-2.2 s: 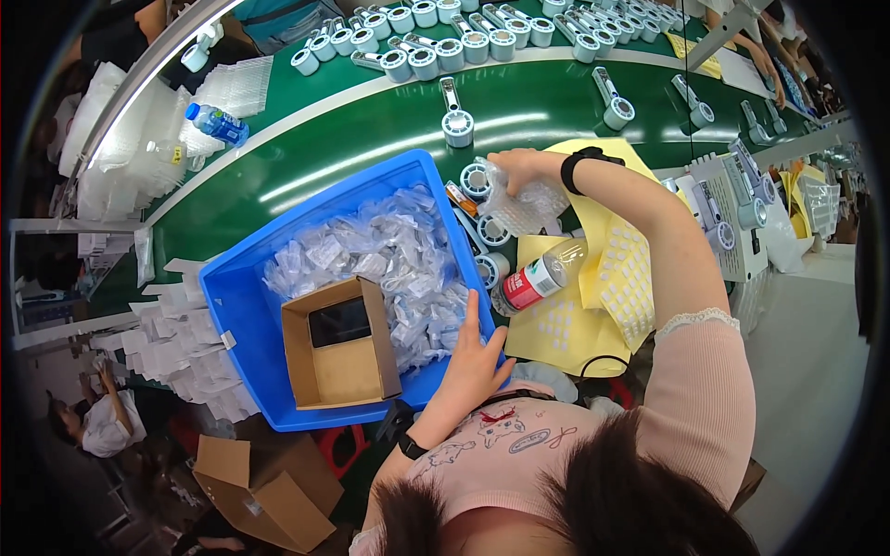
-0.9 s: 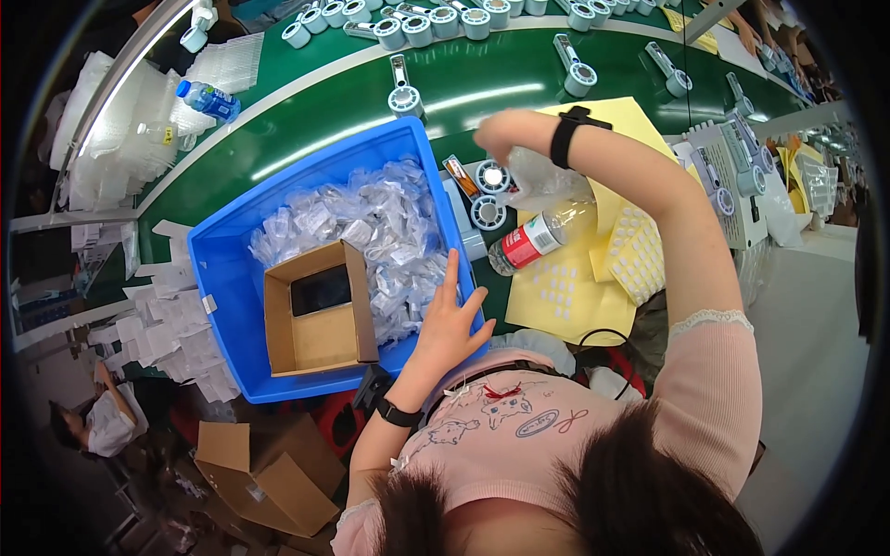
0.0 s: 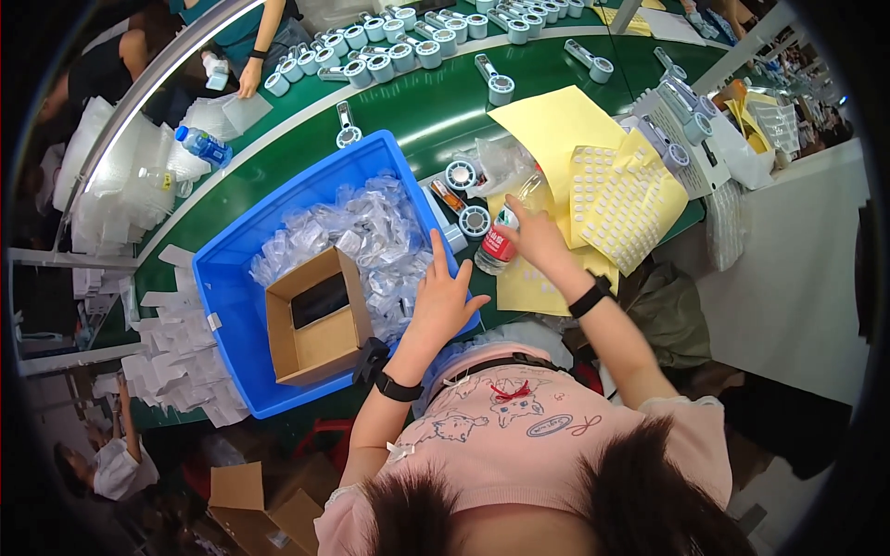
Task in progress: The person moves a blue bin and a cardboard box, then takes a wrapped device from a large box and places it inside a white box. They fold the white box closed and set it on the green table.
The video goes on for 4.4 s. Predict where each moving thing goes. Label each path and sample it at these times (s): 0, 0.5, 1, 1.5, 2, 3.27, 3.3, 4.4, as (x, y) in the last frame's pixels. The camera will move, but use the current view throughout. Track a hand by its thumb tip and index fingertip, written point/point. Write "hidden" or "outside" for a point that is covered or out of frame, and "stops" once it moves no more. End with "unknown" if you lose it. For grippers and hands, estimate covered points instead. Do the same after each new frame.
blue plastic bin: (331, 275) (324, 278) (319, 282) (314, 290) (321, 296) (323, 282) (323, 284) (313, 284)
clear water bottle with red cap: (506, 231) (492, 229) (475, 243) stops
left hand: (480, 298)/(467, 264) (478, 297)/(464, 262) (401, 366)/(385, 359) (295, 392)/(300, 379) (352, 376)/(355, 373) (383, 361)/(386, 354) (380, 364)/(383, 357) (339, 372)/(339, 365)
right hand: (500, 237)/(508, 203) (482, 256)/(513, 207) (509, 283)/(534, 254) (470, 301)/(473, 285) (474, 302)/(475, 285) (477, 293)/(483, 270) (476, 292)/(483, 268) (427, 335)/(427, 333)

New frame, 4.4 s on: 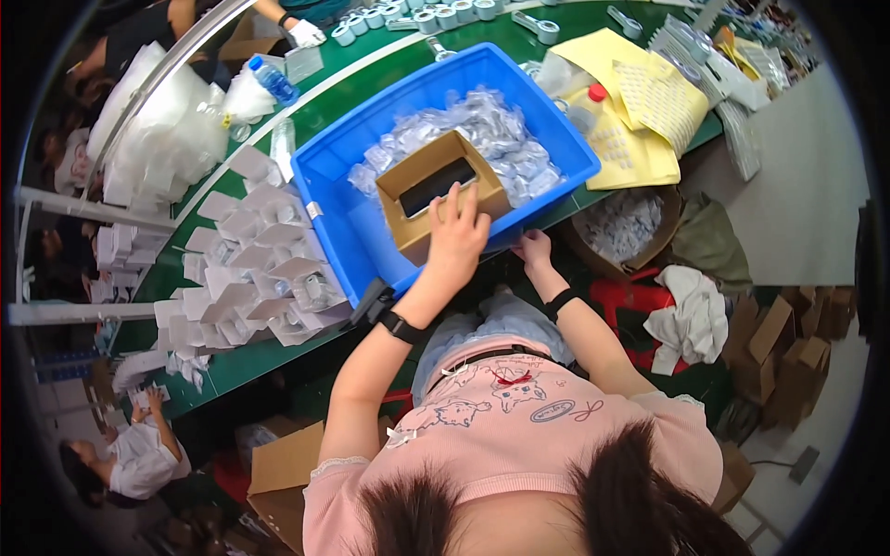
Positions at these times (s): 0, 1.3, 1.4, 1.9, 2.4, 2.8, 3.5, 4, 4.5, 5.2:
blue plastic bin: (442, 167) (442, 167) (442, 167) (418, 176) (427, 173) (424, 172) (426, 167) (423, 160) (400, 161) (400, 161)
flat bubble wrap pouch: hidden (451, 238) (418, 255) (318, 61) (323, 53) (307, 55) (307, 55) hidden hidden hidden
large open cardboard box: (288, 480) (288, 480) (288, 480) (288, 480) (288, 480) (288, 480) (288, 480) (288, 480) (288, 480) (313, 503)
left hand: (476, 233)/(477, 223) (476, 261)/(446, 226) (445, 269)/(420, 233) (425, 284)/(401, 258) (434, 311)/(419, 280) (434, 309)/(422, 286) (374, 307)/(373, 297) (373, 278)/(372, 273) (379, 323)/(372, 321) (360, 448)/(353, 448)
right hand: (520, 234)/(520, 232) (511, 214)/(496, 182) (473, 229)/(453, 192) (352, 49)/(348, 47) (333, 48)/(341, 48) (336, 59)/(339, 52) (577, 145)/(588, 128) (592, 156)/(599, 145) (384, 264)/(364, 258) (315, 372)/(306, 363)

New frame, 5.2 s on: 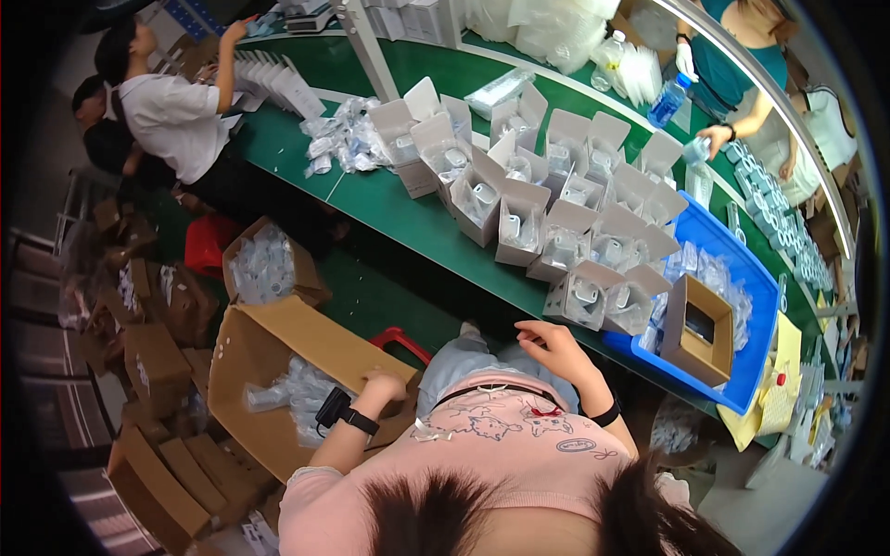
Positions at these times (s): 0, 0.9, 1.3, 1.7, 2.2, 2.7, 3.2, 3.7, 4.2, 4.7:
large open cardboard box: (303, 386) (252, 335) stops
white product box: (405, 153) (405, 153) (400, 151) (395, 181) (394, 177) (391, 186) (396, 188) (400, 183) (399, 188) (401, 196)
left hand: (408, 392)/(394, 380) (379, 216)/(371, 186) (415, 190)/(392, 151) (400, 222)/(394, 171) (402, 211)/(403, 179) (400, 201)/(401, 181) (396, 218)/(403, 192) (400, 207)/(406, 188) (402, 216)/(407, 195) (396, 219)/(410, 210)
right hand: (524, 345)/(518, 326) (488, 299)/(487, 284) (423, 244)/(423, 227) (406, 220)/(420, 179) (408, 222)/(412, 188) (408, 225)/(413, 193) (419, 225)/(424, 191) (409, 216)/(422, 176) (411, 220)/(408, 189) (417, 228)/(418, 216)

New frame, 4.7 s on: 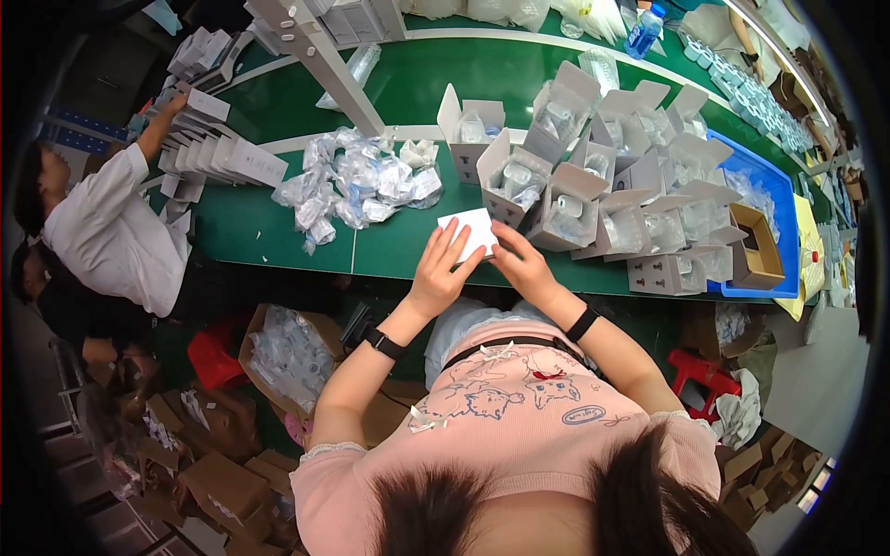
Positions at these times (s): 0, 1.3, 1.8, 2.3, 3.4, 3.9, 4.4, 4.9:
white product box: (469, 235) (470, 234) (425, 221) (381, 160) (383, 151) stops
white product box: (515, 181) (515, 181) (515, 181) (515, 181) (469, 207) stops
left hand: (464, 260)/(482, 245) (481, 265)/(438, 212) (437, 251)/(398, 203) (390, 186)/(353, 147) (456, 243)/(433, 178) (458, 233)/(457, 199) (466, 241)/(464, 207) (460, 231)/(430, 170)
right hand: (492, 260)/(492, 247) (509, 278)/(492, 247) (522, 300)/(504, 274) (502, 288)/(490, 264) (504, 266)/(508, 224) (488, 232)/(487, 205) (485, 229)/(491, 204) (478, 242)/(472, 217)

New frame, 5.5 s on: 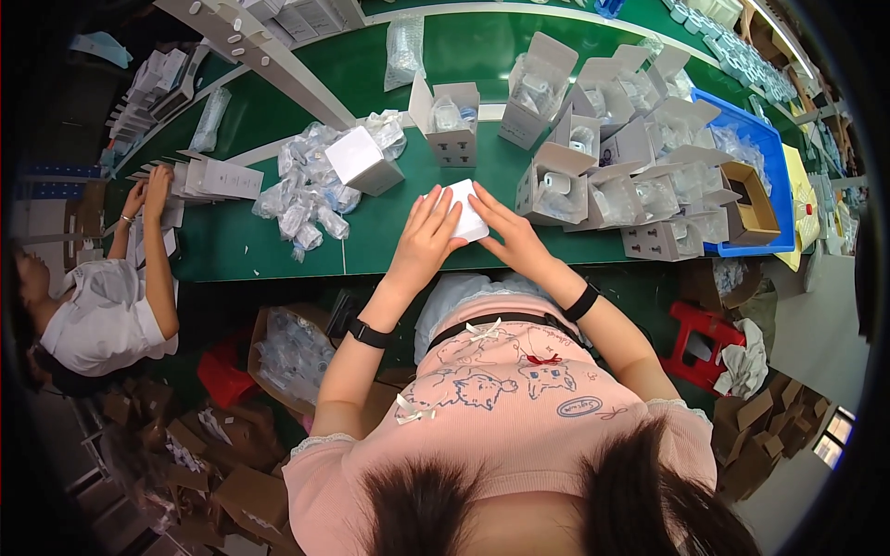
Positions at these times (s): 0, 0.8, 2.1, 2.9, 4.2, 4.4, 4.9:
white product box: (460, 211) (452, 209) (402, 187) stops
white product box: (555, 188) (555, 188) (549, 190) (496, 198) (499, 202) (496, 202) (477, 197)
left hand: (463, 240)/(459, 206) (460, 242)/(462, 213) (545, 227)/(515, 161) (492, 220)/(494, 186) (496, 231)/(505, 207) (497, 232)/(506, 208) (465, 219)/(476, 196)
right hand: (484, 241)/(473, 193) (487, 231)/(470, 209) (565, 256)/(556, 244) (498, 236)/(503, 200) (517, 238)/(517, 203) (517, 235)/(511, 209) (551, 250)/(546, 229)

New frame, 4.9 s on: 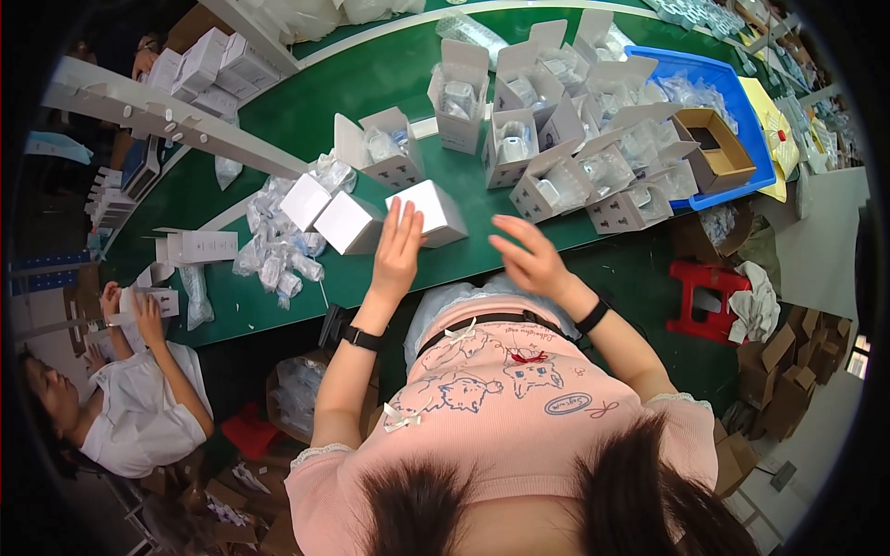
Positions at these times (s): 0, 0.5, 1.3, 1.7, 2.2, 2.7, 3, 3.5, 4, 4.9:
white product box: (552, 188) (552, 188) (515, 213) (513, 206) (519, 212) stops
left hand: (422, 237)/(425, 213) (547, 232)/(514, 187) (506, 228)/(487, 193) (502, 230)/(505, 203) (508, 235)/(502, 222) (507, 209)/(502, 193) (508, 212)/(502, 193) (511, 237)/(517, 205) (510, 241)/(515, 217) (516, 243)/(518, 216)
right hand: (510, 248)/(498, 231) (588, 208)/(596, 182) (528, 234)/(542, 198) (517, 243)/(518, 214) (523, 243)/(540, 197) (520, 253)/(518, 230) (518, 250)/(511, 228) (536, 240)/(540, 195) (523, 236)/(532, 190) (535, 239)/(524, 219)

